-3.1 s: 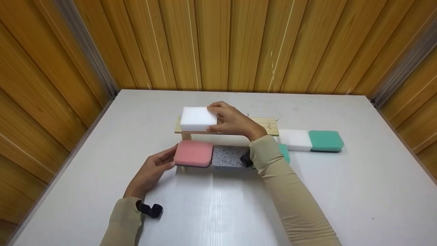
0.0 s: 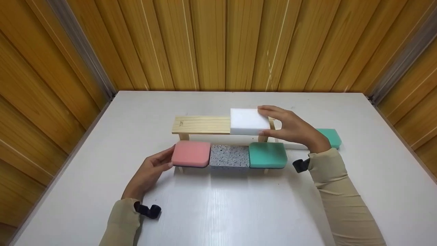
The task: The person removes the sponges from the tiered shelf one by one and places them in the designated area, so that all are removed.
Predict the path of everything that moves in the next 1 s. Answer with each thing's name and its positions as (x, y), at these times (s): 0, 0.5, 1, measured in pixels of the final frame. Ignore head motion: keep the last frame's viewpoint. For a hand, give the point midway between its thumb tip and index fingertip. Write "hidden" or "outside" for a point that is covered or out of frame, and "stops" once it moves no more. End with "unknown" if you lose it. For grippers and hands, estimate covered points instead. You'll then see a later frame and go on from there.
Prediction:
white sponge: (249, 121) (259, 123) (271, 126)
right hand: (264, 125) (273, 128) (285, 130)

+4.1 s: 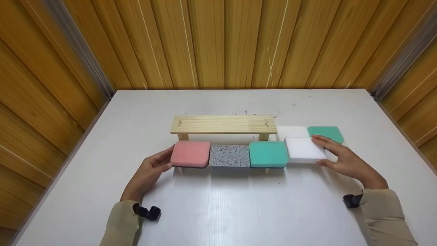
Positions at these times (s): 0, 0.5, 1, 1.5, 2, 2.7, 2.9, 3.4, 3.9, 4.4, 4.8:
right hand: (317, 152) (316, 154) (314, 158) (313, 159) (314, 160) (314, 158) (313, 155) (306, 149) (299, 149) (290, 151) (282, 154)

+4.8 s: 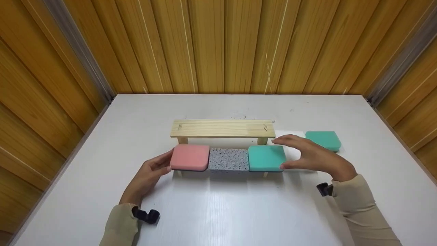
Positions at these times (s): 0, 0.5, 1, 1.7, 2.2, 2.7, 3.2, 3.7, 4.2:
green sponge: (267, 158) (267, 158) (267, 158) (270, 160) (274, 159) (281, 158) (289, 155) (298, 153) (307, 153)
right hand: (281, 158) (275, 160) (272, 163) (275, 163) (280, 162) (286, 160) (295, 158) (304, 155) (313, 156)

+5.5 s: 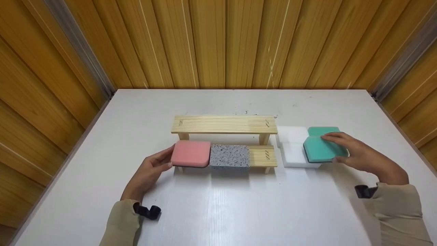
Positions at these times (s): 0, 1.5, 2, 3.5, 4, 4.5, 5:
green sponge: (326, 149) (337, 149) hidden (335, 155) stops
right hand: (332, 152) (346, 152) unknown

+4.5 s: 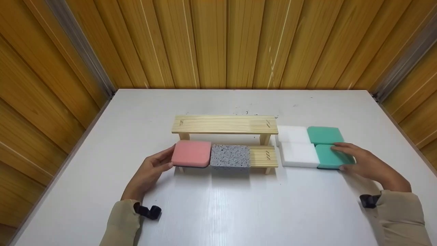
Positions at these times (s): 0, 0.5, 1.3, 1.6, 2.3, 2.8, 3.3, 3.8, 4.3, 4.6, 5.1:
right hand: (339, 161) (338, 159) (329, 146) (320, 144) (295, 143) (279, 142) (265, 146) (250, 151) (239, 157) (235, 160) (234, 162)

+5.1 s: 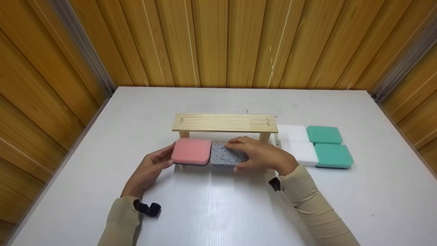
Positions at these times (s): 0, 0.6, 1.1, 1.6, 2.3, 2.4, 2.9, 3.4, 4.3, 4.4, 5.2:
gray speckled sponge: (229, 154) (229, 154) (229, 154) (231, 155) (240, 156) (242, 156) (249, 156) (260, 157) (275, 157) (277, 158) (288, 161)
right hand: (234, 160) (233, 160) (234, 160) (236, 161) (245, 161) (247, 162) (254, 162) (265, 162) (280, 163) (282, 164) (293, 166)

